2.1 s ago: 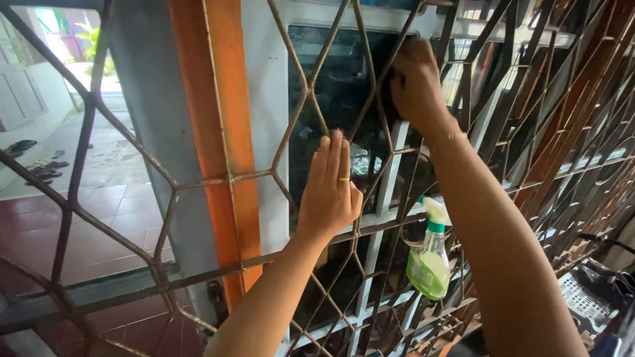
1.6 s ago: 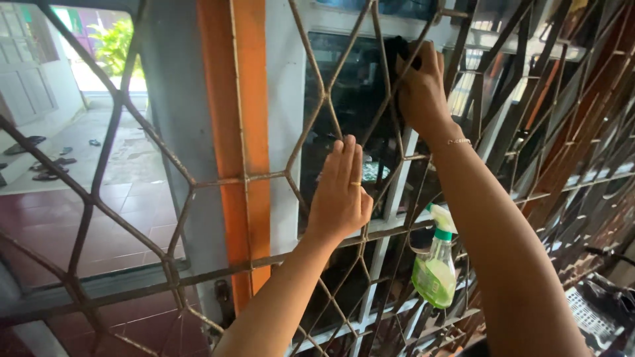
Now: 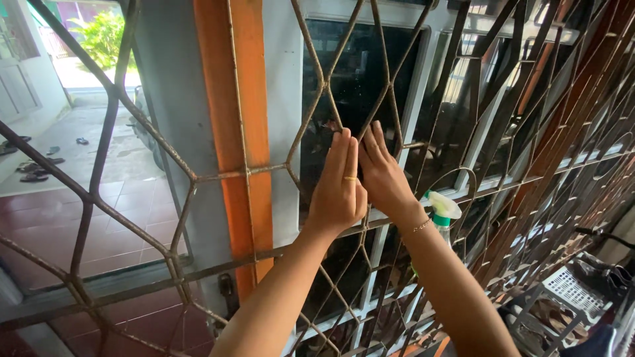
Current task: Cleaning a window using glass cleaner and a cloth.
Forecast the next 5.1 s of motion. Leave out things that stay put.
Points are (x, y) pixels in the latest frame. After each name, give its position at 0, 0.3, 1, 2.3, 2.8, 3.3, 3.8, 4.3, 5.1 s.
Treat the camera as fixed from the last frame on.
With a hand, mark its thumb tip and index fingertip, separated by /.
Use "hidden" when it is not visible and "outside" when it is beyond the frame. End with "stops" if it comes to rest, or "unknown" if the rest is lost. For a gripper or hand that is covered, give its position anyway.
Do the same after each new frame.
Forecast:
black cloth: (361, 134) (368, 71) (359, 53) (335, 56) (344, 84) (353, 73) (372, 58) (358, 94) (421, 187)
left hand: (353, 178)/(352, 138) (355, 182)/(353, 139) (341, 168)/(330, 124) (319, 161)/(316, 115) (318, 159)/(316, 116) (318, 158)/(317, 115) (315, 156)/(315, 114) (315, 158)/(315, 114) (333, 178)/(329, 141)
right hand: (360, 165)/(352, 134) (348, 120)/(364, 84) (338, 110)/(333, 76) (327, 92)/(330, 56) (326, 124)/(318, 100) (335, 122)/(327, 93) (355, 104)/(367, 66) (354, 142)/(352, 99) (424, 192)/(427, 171)

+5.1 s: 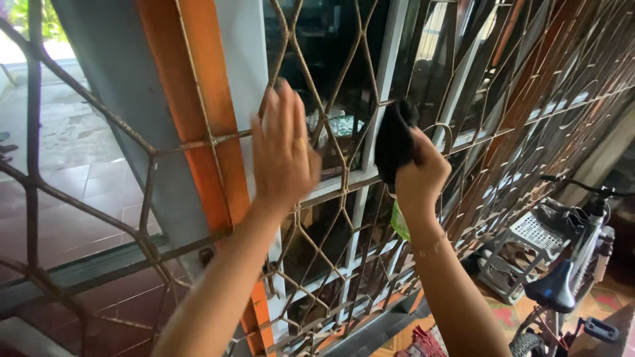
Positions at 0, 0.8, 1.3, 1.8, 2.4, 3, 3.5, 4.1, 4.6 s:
black cloth: (395, 141) (357, 101) (347, 96) (320, 117) (351, 92) (349, 128) (321, 165) (303, 105) (295, 101)
left hand: (304, 138)/(294, 96) (328, 172)/(323, 134) (327, 173)/(323, 135) (328, 174)/(322, 136) (298, 180)/(277, 144) (299, 177)/(279, 143) (284, 201)/(266, 167) (286, 203)/(270, 168) (290, 203)/(270, 170)
right hand: (399, 146)/(400, 124) (344, 137)/(350, 107) (346, 131)/(338, 96) (329, 142)/(319, 123) (344, 116)/(348, 85) (359, 163)/(345, 136) (320, 189)/(316, 167) (295, 137)/(292, 106) (299, 126)/(296, 92)

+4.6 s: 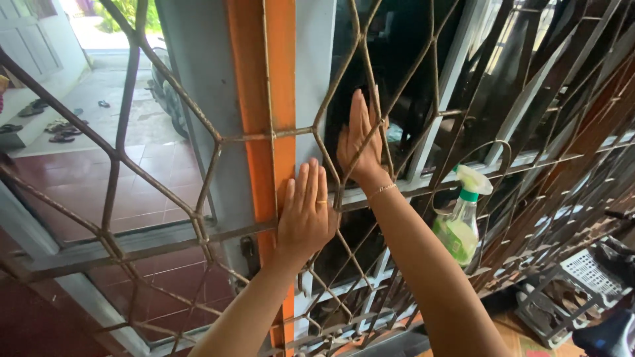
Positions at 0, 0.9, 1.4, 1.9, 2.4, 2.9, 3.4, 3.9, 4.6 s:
black cloth: (351, 104) (349, 94) (347, 91) (347, 98) (345, 108) (343, 104) (343, 101) (343, 103) (363, 118)
right hand: (351, 128)/(354, 95) (348, 122)/(351, 79) (348, 120)/(346, 77) (347, 126)/(345, 85) (345, 133)/(341, 92) (341, 131)/(338, 89) (340, 128)/(337, 84) (340, 129)/(338, 87) (354, 148)/(362, 109)

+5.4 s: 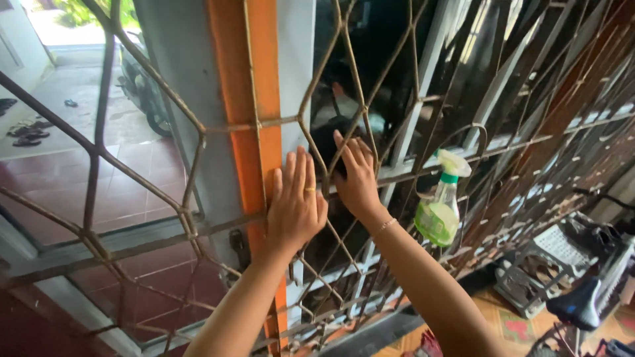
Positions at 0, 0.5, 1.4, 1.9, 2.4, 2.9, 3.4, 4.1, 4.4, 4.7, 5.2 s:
black cloth: (333, 141) (413, 180) (396, 130) (385, 154) (368, 168) (386, 169) (348, 177) (333, 184) (334, 181) (339, 168) (338, 175)
right hand: (336, 171)/(341, 131) (401, 192)/(425, 175) (387, 143)/(392, 120) (384, 167)/(384, 158) (384, 180)/(376, 164) (388, 173)/(383, 163) (357, 180)/(354, 165) (330, 188)/(327, 179) (331, 184)/(331, 174) (346, 179)/(343, 157) (336, 175)/(336, 161)

